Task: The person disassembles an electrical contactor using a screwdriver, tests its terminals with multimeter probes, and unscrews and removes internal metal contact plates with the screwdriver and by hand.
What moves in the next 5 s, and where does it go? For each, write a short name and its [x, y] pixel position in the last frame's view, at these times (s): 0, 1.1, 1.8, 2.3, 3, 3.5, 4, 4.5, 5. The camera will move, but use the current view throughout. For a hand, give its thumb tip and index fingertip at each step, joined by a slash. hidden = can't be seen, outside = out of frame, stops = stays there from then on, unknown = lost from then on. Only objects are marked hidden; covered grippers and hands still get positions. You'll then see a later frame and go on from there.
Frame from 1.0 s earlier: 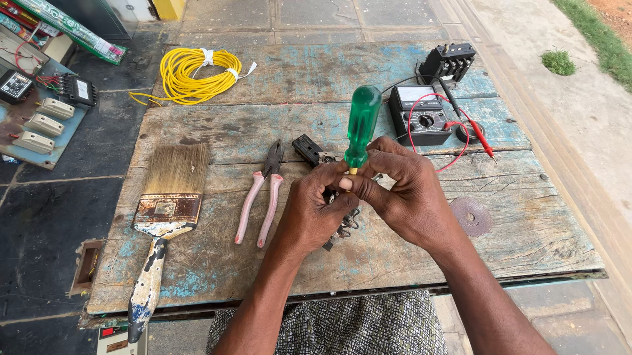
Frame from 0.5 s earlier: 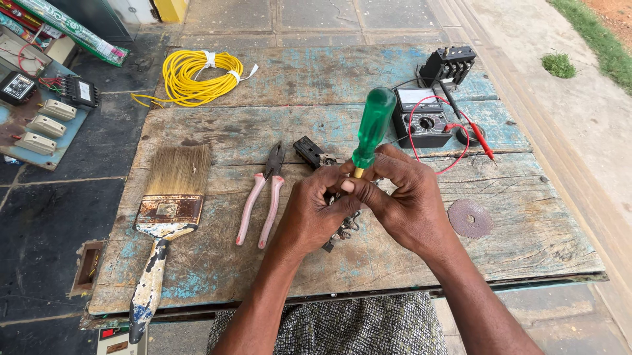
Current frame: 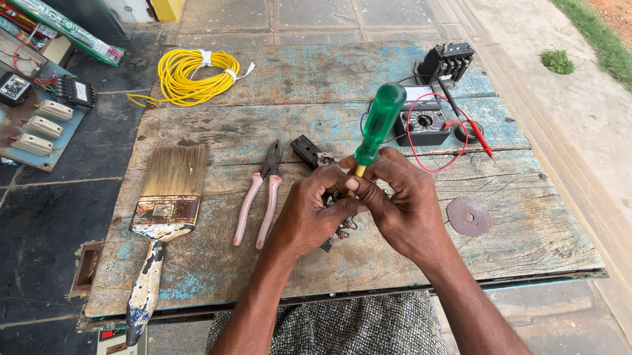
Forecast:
green-handled screwdriver: [369, 148] [364, 135] [321, 123] [299, 116] [297, 115] [300, 115] [300, 115] [305, 116] [307, 117]
small brass screw: hidden hidden hidden hidden hidden hidden [361, 239] [358, 241] [399, 198]
left hand: [364, 207]/[362, 187] [353, 194]/[358, 189] [344, 185]/[348, 187] [334, 177]/[338, 179] [334, 174]/[338, 177] [335, 174]/[338, 179] [335, 176]/[338, 179] stops
right hand: [348, 184]/[345, 168] [352, 175]/[347, 166] [362, 194]/[355, 172] [354, 222]/[344, 206] [354, 221]/[346, 203] [362, 219]/[351, 203] [370, 224]/[373, 211] [359, 249]/[361, 236] [400, 199]/[398, 191]

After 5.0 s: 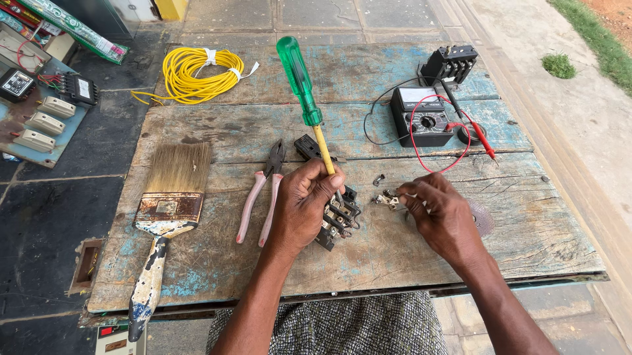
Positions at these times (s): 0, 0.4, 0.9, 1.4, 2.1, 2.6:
green-handled screwdriver: [312, 116] [357, 137] [356, 146] [359, 152] [368, 153] [355, 158]
left hand: [343, 177]/[344, 182] [355, 201]/[353, 200] [354, 205]/[352, 207] [355, 209]/[354, 204] [356, 208]/[352, 198] [359, 205]/[356, 185]
right hand: [403, 199]/[400, 191] [364, 183]/[364, 152] [349, 178]/[358, 142] [346, 184]/[354, 169] [345, 189]/[344, 167] [337, 200]/[342, 175]

